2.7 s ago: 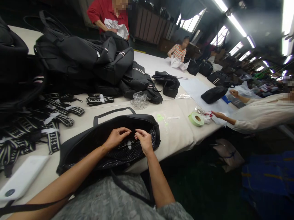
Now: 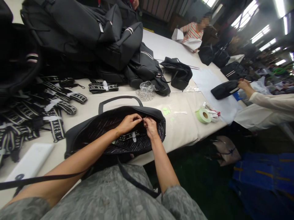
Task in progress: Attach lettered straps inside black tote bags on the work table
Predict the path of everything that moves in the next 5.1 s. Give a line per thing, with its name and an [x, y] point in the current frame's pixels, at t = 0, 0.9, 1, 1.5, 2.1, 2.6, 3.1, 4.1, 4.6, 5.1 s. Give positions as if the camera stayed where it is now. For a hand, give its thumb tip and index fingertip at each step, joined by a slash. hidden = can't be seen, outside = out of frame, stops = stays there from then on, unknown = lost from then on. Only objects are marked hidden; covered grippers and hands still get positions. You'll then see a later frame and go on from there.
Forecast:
left hand: [141, 120]/[141, 121] [140, 119]/[140, 121] [140, 119]/[139, 120] [141, 121]/[141, 122] [143, 120]/[142, 121] [141, 119]/[141, 120] [140, 122]/[140, 123] [138, 124]/[138, 127] [138, 124]/[139, 123] [137, 123]/[138, 125]
right hand: [144, 118]/[144, 120] [143, 123]/[144, 122] [143, 123]/[144, 122] [142, 124]/[146, 121] [143, 120]/[143, 118] [145, 119]/[143, 118] [143, 121]/[141, 121] [141, 125]/[136, 123] [141, 124]/[140, 123] [137, 125]/[137, 124]

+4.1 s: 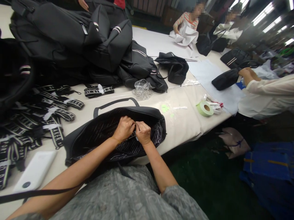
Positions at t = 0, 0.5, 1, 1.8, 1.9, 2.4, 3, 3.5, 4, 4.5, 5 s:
black tote bag with striped trim: [115, 135] [116, 136] [117, 137] [117, 142] [117, 144] [117, 149] [118, 142] [117, 143] [117, 147] [116, 152] [117, 152]
left hand: [135, 124]/[135, 126] [135, 123]/[135, 122] [134, 123]/[135, 125] [100, 123]/[99, 116] [96, 124]/[99, 121] [95, 135]/[103, 130] [87, 124]/[92, 120] [87, 127]/[93, 122] [86, 133]/[94, 126] [82, 145]/[93, 134] [86, 145]/[98, 134]
right hand: [138, 124]/[134, 122] [137, 123]/[137, 123] [134, 124]/[134, 124] [144, 125]/[143, 122] [151, 126]/[149, 121] [117, 149]/[113, 151] [114, 142]/[114, 141] [118, 135]/[118, 134] [119, 131]/[119, 132] [131, 148]/[126, 145] [128, 143]/[125, 142]

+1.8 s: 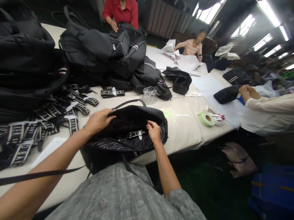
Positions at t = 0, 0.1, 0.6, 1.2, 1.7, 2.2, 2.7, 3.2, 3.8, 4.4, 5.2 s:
black tote bag with striped trim: [124, 136] [125, 137] [124, 142] [125, 136] [124, 137] [124, 140] [124, 143] [124, 143] [123, 144] [121, 144] [117, 146]
left hand: [114, 116]/[114, 111] [111, 117]/[113, 115] [110, 124]/[116, 122] [104, 116]/[107, 114] [104, 118]/[108, 116] [102, 122]/[109, 119] [99, 131]/[108, 123] [102, 132]/[112, 124] [103, 130]/[111, 124] [103, 130]/[110, 124] [97, 132]/[103, 126]
right hand: [149, 124]/[148, 122] [155, 125]/[154, 122] [123, 144]/[119, 145] [120, 137]/[120, 137] [125, 130]/[125, 130] [127, 127]/[127, 128] [136, 142]/[132, 140] [134, 138]/[131, 136] [147, 130]/[150, 131] [121, 138]/[123, 140] [165, 124]/[167, 125]

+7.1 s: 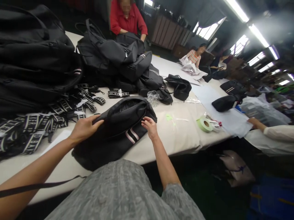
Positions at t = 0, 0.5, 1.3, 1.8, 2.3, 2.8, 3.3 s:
left hand: [104, 120]/[101, 115] [101, 118]/[97, 116] [108, 122]/[110, 109] [127, 131]/[126, 128] [128, 127]/[128, 127] [130, 126]/[131, 125] [129, 125]/[128, 125]
right hand: [144, 121]/[143, 119] [132, 135]/[130, 137] [124, 132]/[128, 133] [127, 134]/[129, 132] [128, 133]/[128, 134] [132, 132]/[130, 134] [133, 135]/[131, 136]

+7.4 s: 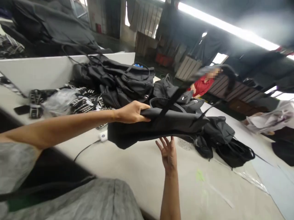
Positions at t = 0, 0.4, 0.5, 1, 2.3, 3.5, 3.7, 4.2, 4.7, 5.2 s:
black tote bag with striped trim: [154, 124] [150, 153] [150, 155] [147, 150] [137, 152] [138, 152] [137, 149] [127, 157] [127, 158] [131, 154]
left hand: [151, 120]/[149, 117] [149, 152]/[150, 152] [146, 158]/[147, 162] [144, 163]/[144, 161] [147, 156]/[151, 153] [137, 152]/[137, 153] [128, 150]/[129, 153] [116, 161]/[117, 161] [116, 163]/[118, 162] [108, 137]/[111, 139]
right hand: [173, 141]/[173, 133] [158, 155]/[161, 151] [158, 158]/[160, 154] [156, 176]/[153, 173] [175, 167]/[174, 162] [141, 167]/[145, 163] [145, 163]/[142, 161] [136, 174]/[128, 166] [131, 180]/[125, 172] [144, 176]/[136, 174]

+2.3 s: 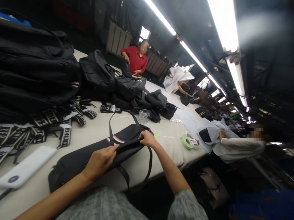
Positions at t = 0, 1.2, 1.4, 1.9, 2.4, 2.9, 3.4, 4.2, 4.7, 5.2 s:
black tote bag with striped trim: [101, 156] [103, 156] [101, 154] [92, 170] [91, 172] [96, 164] [94, 172] [103, 167] [102, 159] [99, 159]
left hand: [114, 152]/[118, 146] [102, 156]/[101, 158] [86, 164]/[89, 165] [75, 186]/[77, 185] [76, 189]/[79, 185] [32, 175]/[40, 172] [96, 169]/[105, 159] [104, 149]/[108, 150] [98, 130]/[104, 126] [95, 120]/[97, 118]
right hand: [141, 142]/[140, 139] [113, 165]/[115, 158] [115, 159]/[111, 160] [111, 175]/[97, 176] [109, 183]/[96, 185] [121, 169]/[112, 175] [94, 185]/[94, 185] [119, 172]/[119, 172] [115, 162]/[113, 166] unknown

